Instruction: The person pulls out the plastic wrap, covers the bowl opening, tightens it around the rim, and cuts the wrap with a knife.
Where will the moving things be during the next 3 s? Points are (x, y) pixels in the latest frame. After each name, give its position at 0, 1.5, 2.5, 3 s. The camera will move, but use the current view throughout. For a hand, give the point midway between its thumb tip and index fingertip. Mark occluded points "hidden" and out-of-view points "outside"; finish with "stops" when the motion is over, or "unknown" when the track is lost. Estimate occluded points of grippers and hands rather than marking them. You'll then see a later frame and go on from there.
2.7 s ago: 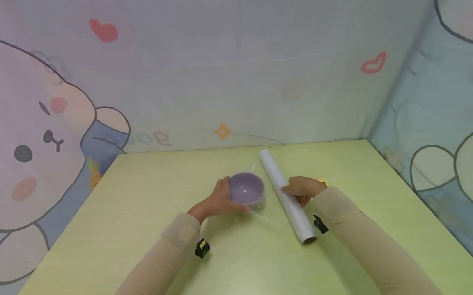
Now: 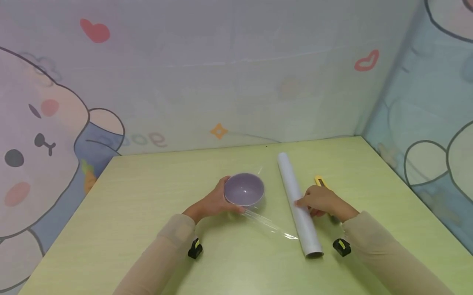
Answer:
yellow utility knife: (321, 183) (321, 183) (321, 183) (327, 198)
right hand: (294, 202) (299, 204) (303, 197) (326, 197)

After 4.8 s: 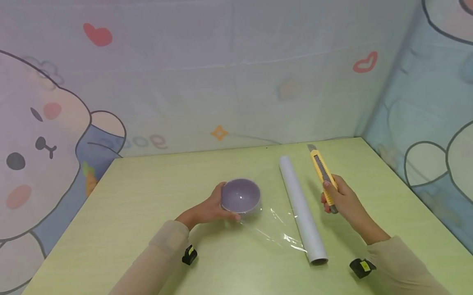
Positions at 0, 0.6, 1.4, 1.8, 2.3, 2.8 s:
yellow utility knife: (324, 179) (330, 180) (332, 186) (330, 189) (320, 192) (320, 197)
right hand: (316, 181) (322, 182) (324, 187) (321, 189) (313, 192) (313, 198)

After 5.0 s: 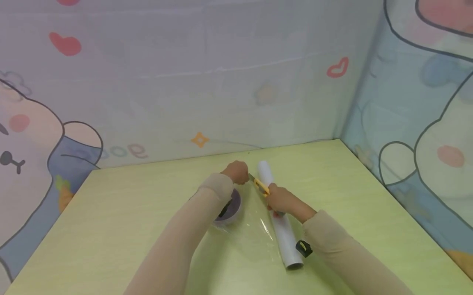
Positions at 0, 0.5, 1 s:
yellow utility knife: hidden (266, 195) (280, 209)

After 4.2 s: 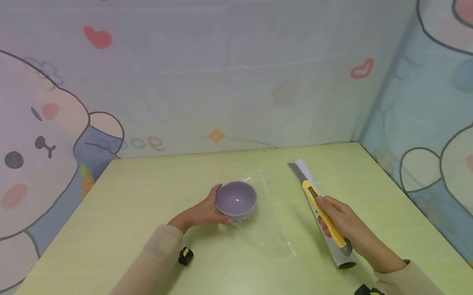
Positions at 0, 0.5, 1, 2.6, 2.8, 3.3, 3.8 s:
yellow utility knife: (324, 214) (321, 213) (324, 210) (356, 206) (349, 212) (343, 212) (340, 210)
right hand: (310, 203) (308, 201) (310, 197) (343, 198) (338, 201) (336, 211) unknown

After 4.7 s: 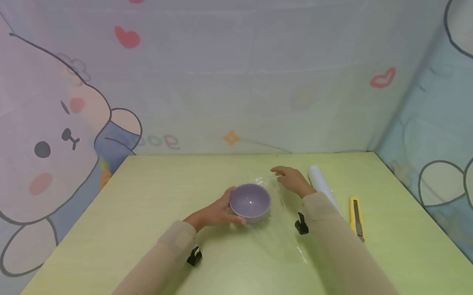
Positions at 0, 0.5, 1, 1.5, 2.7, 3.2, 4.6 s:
clear plastic wrap sheet: hidden (271, 217) (270, 219) (269, 219) (264, 218) (265, 215) (259, 205)

